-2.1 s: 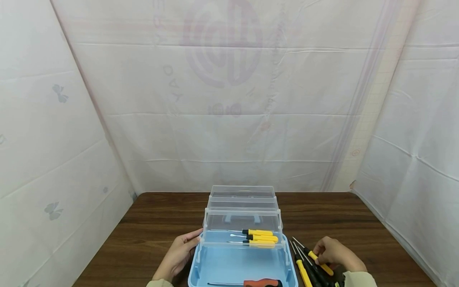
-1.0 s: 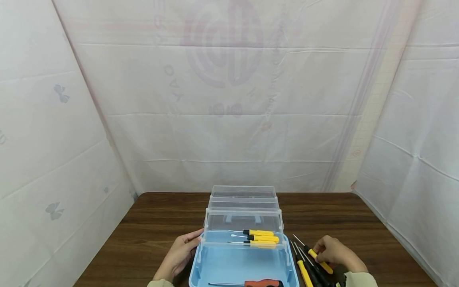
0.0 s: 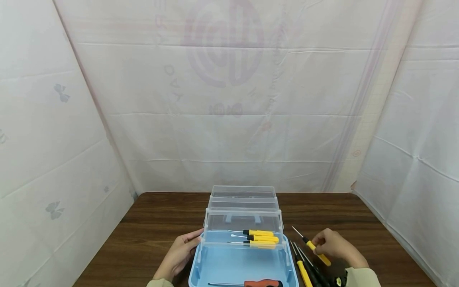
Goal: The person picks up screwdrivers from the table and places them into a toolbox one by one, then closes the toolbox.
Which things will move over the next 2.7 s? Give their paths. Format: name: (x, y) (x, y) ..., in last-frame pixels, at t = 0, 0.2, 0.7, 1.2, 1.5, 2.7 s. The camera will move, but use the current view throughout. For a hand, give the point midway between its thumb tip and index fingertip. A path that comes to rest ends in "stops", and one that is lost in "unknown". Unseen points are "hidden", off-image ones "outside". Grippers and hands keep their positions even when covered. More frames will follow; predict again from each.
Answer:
yellow-handled screwdriver: (313, 247) (312, 245) (310, 240) (307, 233) (305, 228) (290, 219)
right hand: (310, 251) (309, 249) (306, 244) (303, 236) (301, 232) (285, 223)

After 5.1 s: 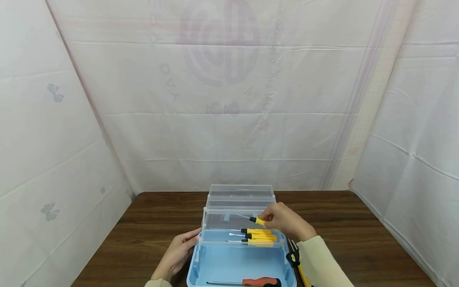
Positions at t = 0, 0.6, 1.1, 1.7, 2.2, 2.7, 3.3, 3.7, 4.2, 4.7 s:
right hand: (256, 225) (254, 226) (254, 228) (254, 228) (254, 228) (258, 229) (260, 227) (266, 223) (275, 229) (280, 238)

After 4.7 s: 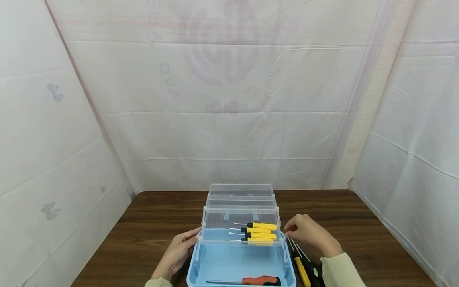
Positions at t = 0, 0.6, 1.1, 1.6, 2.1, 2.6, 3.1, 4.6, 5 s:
yellow-handled screwdriver: (299, 263) (299, 263) (299, 263) (299, 263) (297, 267) (296, 268) (296, 267) (295, 254) (296, 252)
right hand: (280, 237) (285, 249) (287, 255) (290, 259) (288, 263) (287, 265) (288, 264) (289, 258) (290, 255)

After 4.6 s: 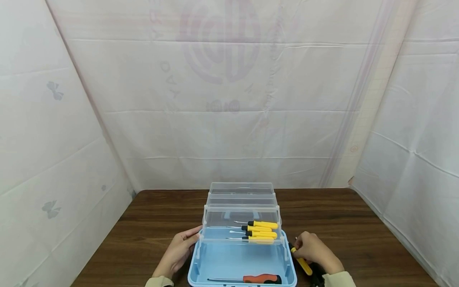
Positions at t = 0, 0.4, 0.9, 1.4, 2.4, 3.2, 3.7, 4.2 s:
yellow-handled screwdriver: (296, 253) (297, 250) (298, 248) (299, 246) (302, 241) (300, 232) (297, 225) (289, 218)
right hand: (290, 256) (291, 253) (293, 251) (294, 249) (297, 243) (295, 234) (291, 226) (283, 221)

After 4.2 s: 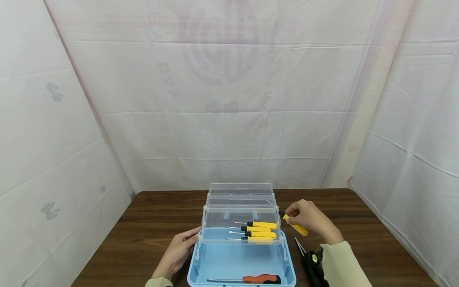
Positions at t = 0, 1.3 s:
yellow-handled screwdriver: (288, 218) (263, 214)
right hand: (282, 221) (256, 216)

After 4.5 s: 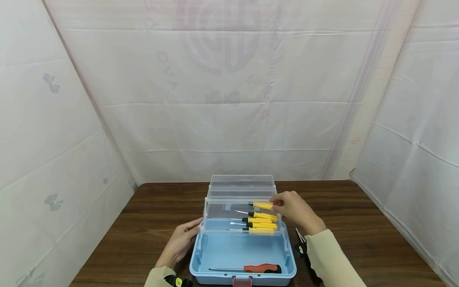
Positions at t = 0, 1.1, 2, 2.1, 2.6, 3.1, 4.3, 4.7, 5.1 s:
black-handled screwdriver: hidden (314, 254) (314, 254) (314, 254) (315, 254) (315, 254) (316, 249) (316, 244) (315, 238)
right hand: (266, 207) (293, 225) (309, 246) (310, 250) (313, 258) (313, 258) (316, 255) (314, 249) (313, 242)

